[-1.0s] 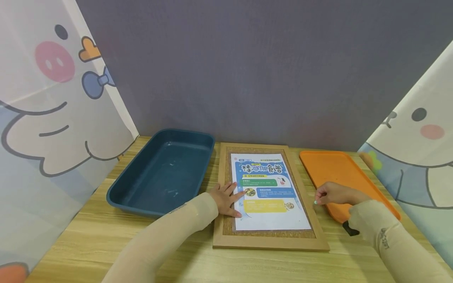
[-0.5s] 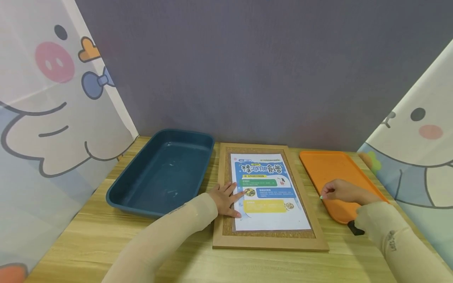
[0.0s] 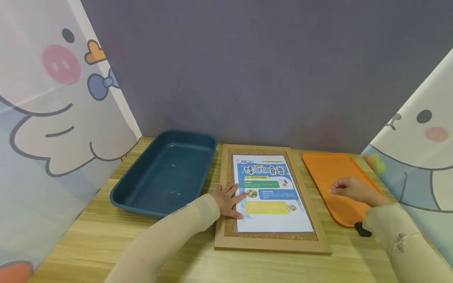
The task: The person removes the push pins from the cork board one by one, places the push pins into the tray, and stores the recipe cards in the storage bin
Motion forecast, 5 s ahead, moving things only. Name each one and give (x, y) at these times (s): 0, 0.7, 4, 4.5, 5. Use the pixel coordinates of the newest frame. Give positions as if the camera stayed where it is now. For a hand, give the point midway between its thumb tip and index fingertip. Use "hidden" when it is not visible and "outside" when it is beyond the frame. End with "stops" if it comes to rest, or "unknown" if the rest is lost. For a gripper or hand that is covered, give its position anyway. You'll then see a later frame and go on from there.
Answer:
light blue push pin: (331, 191) (336, 189) (346, 197) (344, 201) (342, 206)
right hand: (336, 196) (344, 195) (355, 202) unknown

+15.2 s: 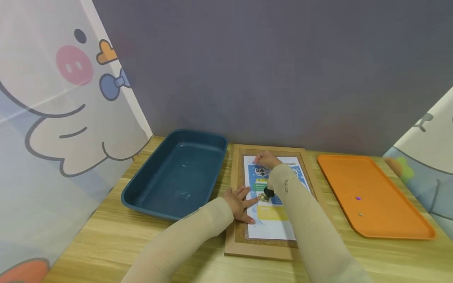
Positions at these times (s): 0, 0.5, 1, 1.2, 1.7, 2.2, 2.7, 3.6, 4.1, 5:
pink push pin: (253, 163) (258, 162) (262, 165) (266, 166) (274, 166) (279, 167) (284, 167) (299, 170) (309, 173) (323, 176)
laminated recipe card: (280, 193) (280, 193) (280, 193) (280, 193) (280, 193) (280, 192) (281, 192) (280, 189) (279, 186) (270, 177)
right hand: (257, 164) (260, 166) (263, 169) (266, 169) (275, 170) (280, 170) (285, 171) (301, 174) (313, 176) (327, 179)

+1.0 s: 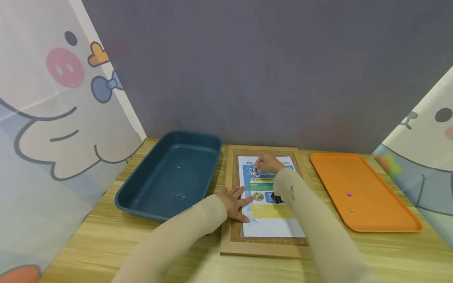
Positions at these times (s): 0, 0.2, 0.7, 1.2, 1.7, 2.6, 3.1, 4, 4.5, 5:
pink push pin: (256, 165) (260, 165) (268, 166) (273, 166) (278, 167) (292, 169) (302, 171) (315, 173) (319, 175) (326, 177)
laminated recipe card: (273, 192) (273, 192) (273, 192) (274, 191) (275, 190) (273, 188) (273, 185) (264, 176) (249, 171) (236, 162)
left hand: (253, 213) (255, 207) (248, 183) (242, 179) (242, 183) (241, 178) (241, 175) (231, 164) (220, 157) (203, 148)
right hand: (257, 169) (260, 168) (268, 169) (274, 169) (279, 170) (294, 173) (305, 175) (319, 177) (324, 178) (331, 180)

